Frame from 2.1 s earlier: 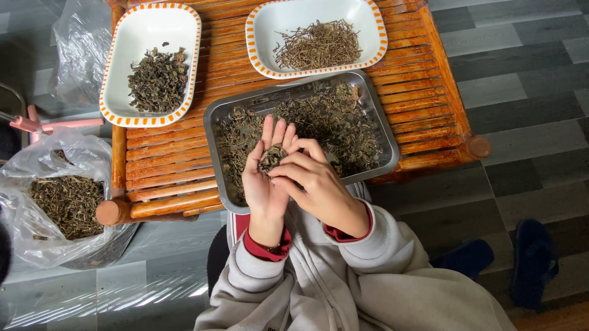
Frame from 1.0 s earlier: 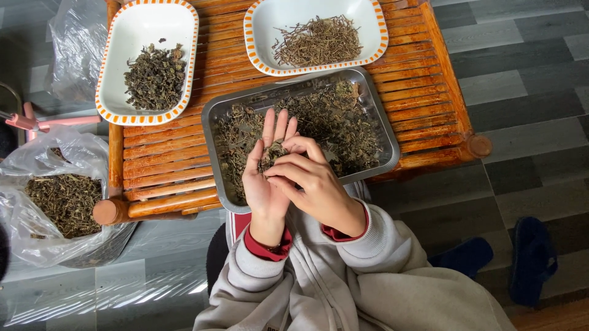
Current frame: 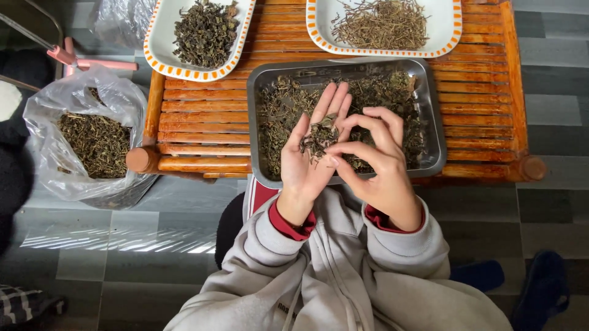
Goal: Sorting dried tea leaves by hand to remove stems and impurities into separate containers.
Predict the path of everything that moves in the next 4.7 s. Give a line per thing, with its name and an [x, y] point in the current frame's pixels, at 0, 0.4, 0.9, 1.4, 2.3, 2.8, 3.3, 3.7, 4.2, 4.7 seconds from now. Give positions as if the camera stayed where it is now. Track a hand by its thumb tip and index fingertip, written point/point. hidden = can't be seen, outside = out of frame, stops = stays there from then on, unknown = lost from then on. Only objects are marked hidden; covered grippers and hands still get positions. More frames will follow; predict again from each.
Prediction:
small handful of dark dried tea leaves: [318, 139] [311, 136] [302, 132] [298, 131] [310, 141] [311, 144] [309, 147] [306, 141] [307, 143] [314, 136]
left hand: [307, 114]/[331, 86] [296, 112]/[320, 82] [285, 110]/[310, 78] [280, 110]/[305, 80] [299, 111]/[326, 88] [306, 118]/[327, 101] [310, 119]/[325, 104] [306, 116]/[319, 111] [304, 117]/[310, 117] [308, 115]/[332, 88]
right hand: [332, 156]/[329, 148] [323, 165]/[322, 158] [377, 84]/[397, 99] [381, 8]/outside [308, 135]/[315, 134] [320, 134]/[325, 136] [325, 135]/[329, 136] [327, 133]/[327, 133] [319, 129]/[323, 130] [381, 21]/[385, 27]

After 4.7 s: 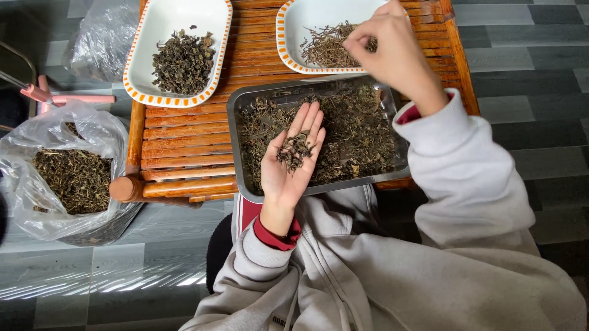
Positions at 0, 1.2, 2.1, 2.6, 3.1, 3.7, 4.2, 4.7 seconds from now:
small handful of dark dried tea leaves: [294, 151] [314, 129] [306, 138] [311, 139] [308, 143] [310, 142] [329, 140] [346, 142]
left hand: [287, 131]/[306, 106] [301, 109]/[315, 70] [290, 111]/[304, 76] [294, 105]/[294, 72] [275, 116]/[289, 79] [279, 118]/[279, 85] [302, 110]/[329, 89] [349, 102]/[378, 97]
right hand: [343, 44]/[348, 49] [364, 130]/[345, 103] [354, 134]/[332, 111] [351, 131]/[332, 109] [349, 133]/[331, 112] [352, 130]/[337, 108] [355, 130]/[341, 112] [353, 123]/[342, 116]

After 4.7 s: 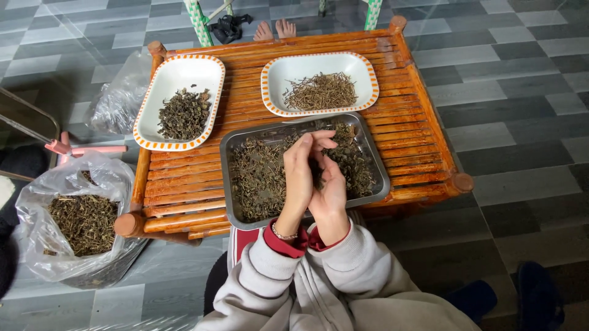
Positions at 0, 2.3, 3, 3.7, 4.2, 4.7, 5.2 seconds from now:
small handful of dark dried tea leaves: [318, 171] [349, 164] [293, 148] hidden hidden hidden hidden
right hand: [327, 155]/[316, 149] [366, 148]/[351, 127] [303, 125]/[279, 121] unknown

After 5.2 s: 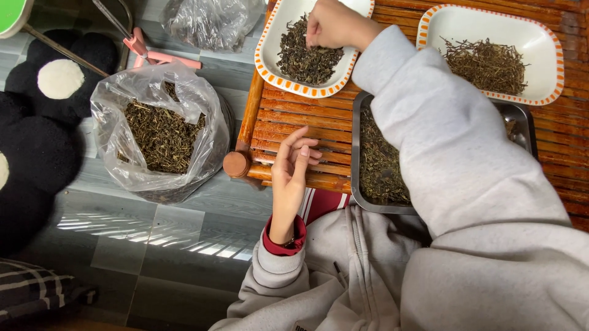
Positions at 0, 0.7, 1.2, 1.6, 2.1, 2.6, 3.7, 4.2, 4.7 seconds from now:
left hand: [304, 148]/[307, 129] [311, 149]/[312, 130] [308, 149]/[309, 131] [311, 151]/[312, 133] [310, 152]/[311, 134] [312, 154]/[313, 135] [391, 175]/[382, 146] [574, 269]/outside outside
right hand: [306, 43]/[307, 46] [307, 41]/[306, 51] [313, 45]/[313, 49] [309, 43]/[310, 49] [311, 46]/[310, 44] [301, 39]/[304, 40] [511, 53]/[508, 49] unknown

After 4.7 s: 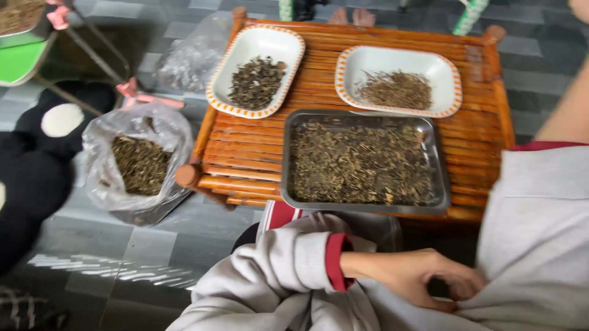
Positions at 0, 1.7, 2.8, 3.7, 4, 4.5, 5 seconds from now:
clump of dried tea leaves mixed with stems: hidden hidden [350, 169] [366, 161] [362, 165] [341, 166] [337, 163]
right hand: [535, 9]/[539, 12] [249, 287]/[232, 230] [351, 180]/[353, 152] [358, 167]/[356, 149] [353, 171]/[352, 153] [359, 162]/[356, 151] [352, 168]/[352, 162]

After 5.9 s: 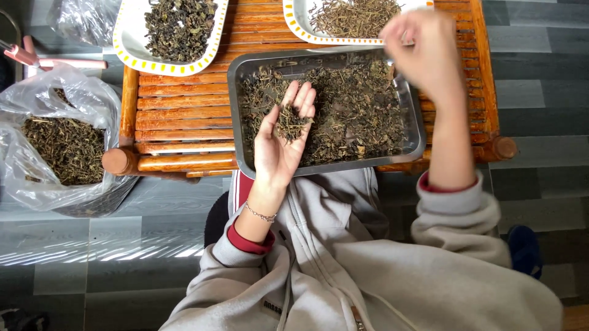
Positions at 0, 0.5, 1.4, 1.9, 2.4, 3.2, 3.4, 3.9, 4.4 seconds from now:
clump of dried tea leaves mixed with stems: [290, 123] [291, 122] [293, 127] [293, 124] [291, 117] [295, 124] [297, 124] [297, 128] [304, 139]
left hand: [278, 107]/[296, 85] [280, 106]/[299, 83] [285, 112]/[304, 87] [289, 112]/[304, 87] [282, 103]/[297, 78] [281, 107]/[301, 79] [283, 106]/[305, 80] [289, 111]/[308, 84] [295, 116]/[319, 105]
right hand: [386, 35]/[381, 43] [324, 104]/[324, 101] [311, 132]/[310, 128] [359, 14]/[362, 13] [306, 88]/[302, 84] [321, 110]/[317, 105] [324, 123]/[320, 117] [309, 134]/[311, 128] [306, 117]/[302, 108]

